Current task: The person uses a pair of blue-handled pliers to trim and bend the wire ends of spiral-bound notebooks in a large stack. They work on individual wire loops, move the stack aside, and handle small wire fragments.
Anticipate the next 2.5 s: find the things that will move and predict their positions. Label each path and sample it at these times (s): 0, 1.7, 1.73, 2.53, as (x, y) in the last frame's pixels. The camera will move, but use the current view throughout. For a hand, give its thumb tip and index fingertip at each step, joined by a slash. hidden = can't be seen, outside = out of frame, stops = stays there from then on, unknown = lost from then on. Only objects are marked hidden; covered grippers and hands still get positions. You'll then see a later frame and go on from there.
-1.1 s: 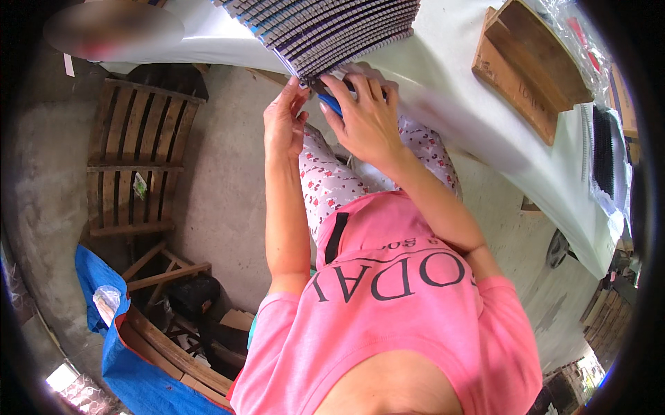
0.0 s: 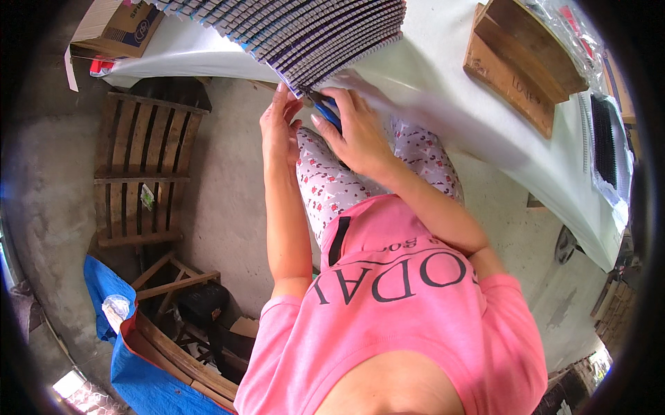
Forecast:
left hand: (280, 86)/(294, 94) (276, 80)/(299, 93) (277, 80)/(299, 93) (258, 74)/(295, 91)
right hand: (317, 118)/(325, 89) (309, 111)/(307, 98) (309, 110)/(304, 102) (312, 108)/(321, 77)

